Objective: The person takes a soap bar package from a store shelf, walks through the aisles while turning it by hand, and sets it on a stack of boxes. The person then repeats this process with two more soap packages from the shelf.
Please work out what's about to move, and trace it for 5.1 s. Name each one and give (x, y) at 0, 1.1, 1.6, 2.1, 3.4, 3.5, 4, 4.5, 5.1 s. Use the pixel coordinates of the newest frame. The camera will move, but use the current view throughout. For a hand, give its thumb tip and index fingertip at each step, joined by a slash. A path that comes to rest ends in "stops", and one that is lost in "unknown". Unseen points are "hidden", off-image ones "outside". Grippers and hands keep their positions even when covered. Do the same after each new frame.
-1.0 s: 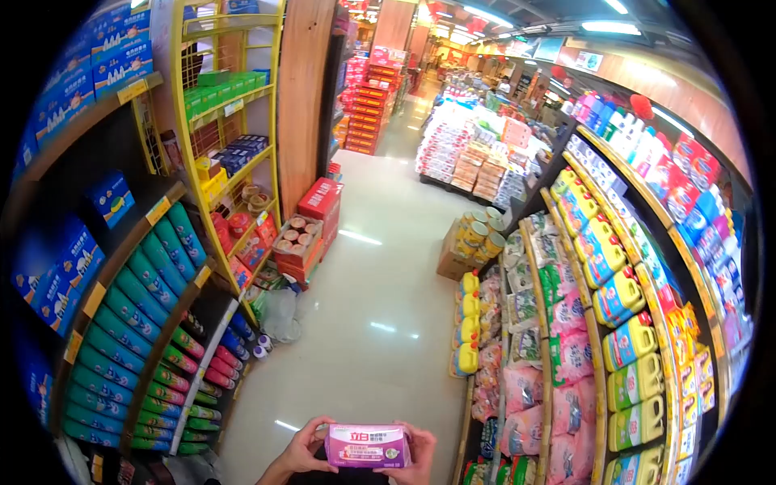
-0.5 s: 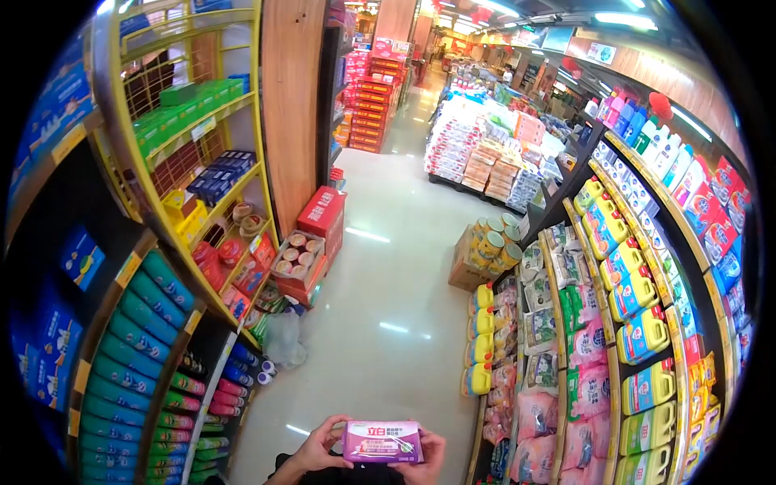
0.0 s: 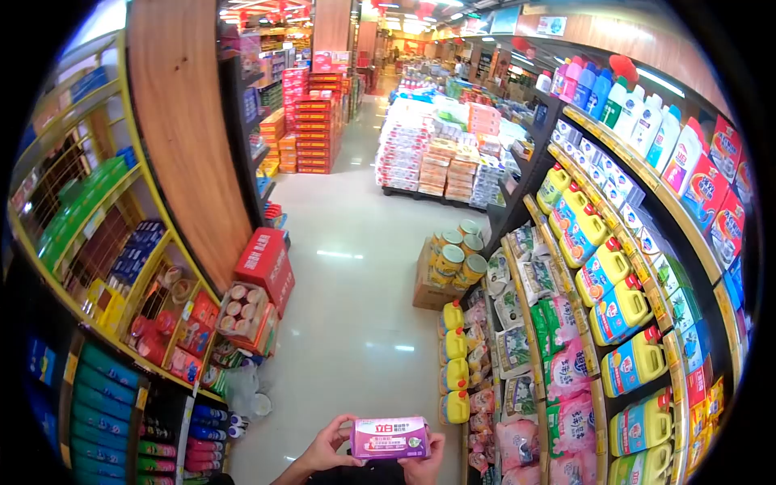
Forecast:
purple and white soap package: (390, 439) (408, 247) (427, 183) (435, 158) (372, 131) (373, 132) (379, 115) (379, 114) (358, 108)
left hand: (361, 465)/(357, 420) (392, 264)/(383, 246) (413, 189)/(406, 182) (422, 160)/(417, 162) (362, 131)/(359, 121) (362, 130)/(360, 121) (369, 121)/(368, 110) (370, 119)/(368, 112) (351, 112)/(350, 109)
right hand: (394, 455)/(418, 440) (417, 250)/(435, 247) (433, 186)/(449, 186) (437, 159)/(449, 156) (392, 135)/(387, 137) (393, 138)/(386, 142) (388, 115)/(391, 117) (387, 112)/(390, 116) (367, 104)/(367, 107)

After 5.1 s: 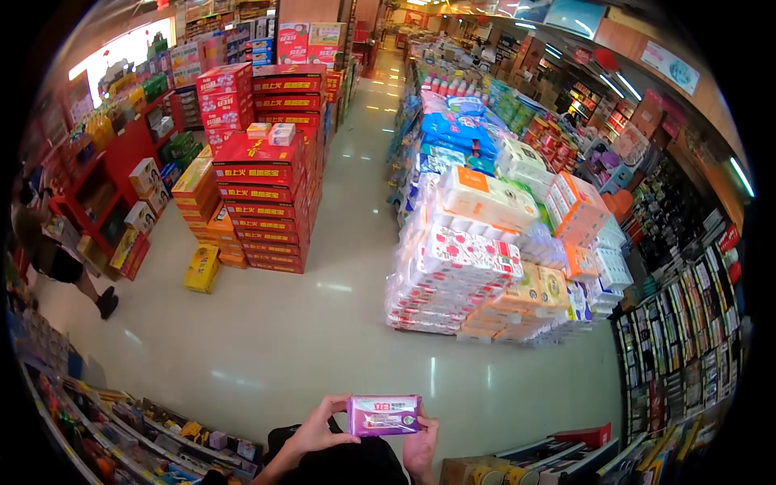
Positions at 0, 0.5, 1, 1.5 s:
purple and white soap package: (384, 415) (357, 346) (392, 257) (386, 217)
left hand: (359, 441)/(350, 397) (335, 363)/(330, 328) (369, 262)/(368, 244) (366, 218)/(361, 211)
right hand: (425, 443)/(420, 419) (375, 368)/(387, 348) (410, 272)/(419, 263) (406, 226)/(415, 223)

